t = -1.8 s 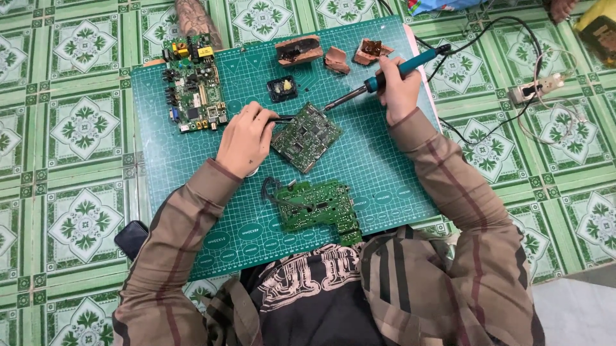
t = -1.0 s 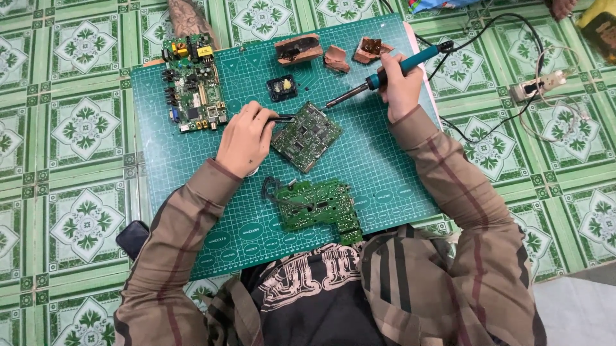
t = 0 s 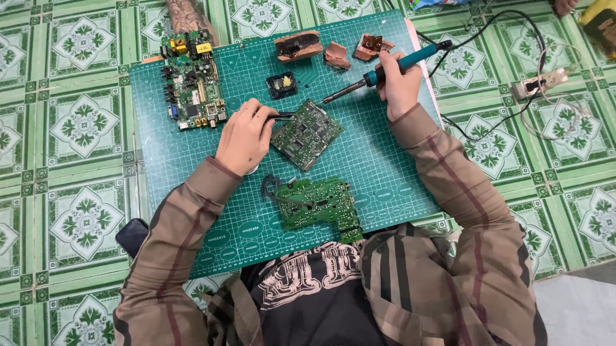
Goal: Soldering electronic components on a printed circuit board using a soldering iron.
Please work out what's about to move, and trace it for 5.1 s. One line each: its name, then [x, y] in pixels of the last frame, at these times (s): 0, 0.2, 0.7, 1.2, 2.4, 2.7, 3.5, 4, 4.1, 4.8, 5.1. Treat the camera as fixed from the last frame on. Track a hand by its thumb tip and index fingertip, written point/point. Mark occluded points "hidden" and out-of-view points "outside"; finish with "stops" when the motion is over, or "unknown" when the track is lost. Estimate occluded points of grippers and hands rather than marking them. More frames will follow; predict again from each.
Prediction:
left hand: [271, 120]/[274, 114] [270, 120]/[274, 115] [270, 120]/[274, 114] [270, 121]/[273, 114] [269, 121]/[273, 114] [269, 119]/[273, 115] [271, 120]/[277, 113] [273, 120]/[279, 111] [274, 119]/[280, 111] [274, 120]/[284, 109] [276, 119]/[285, 107]

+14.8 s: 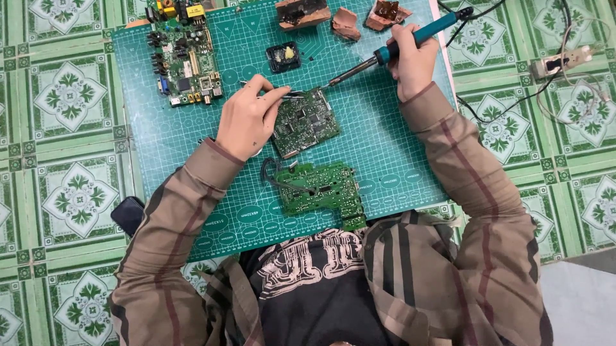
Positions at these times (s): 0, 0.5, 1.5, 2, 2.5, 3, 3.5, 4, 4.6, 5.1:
teal-handled soldering iron: [395, 49] [393, 51] [432, 35] [449, 30] [427, 43] [393, 57] stops
right hand: [399, 27]/[397, 41] [396, 30]/[395, 43] [449, 12]/[439, 30] [463, 12]/[449, 21] [442, 20]/[441, 28] [399, 33]/[394, 48] [398, 32]/[393, 48] [397, 34]/[395, 47] [397, 34]/[392, 49] [401, 33]/[397, 46]

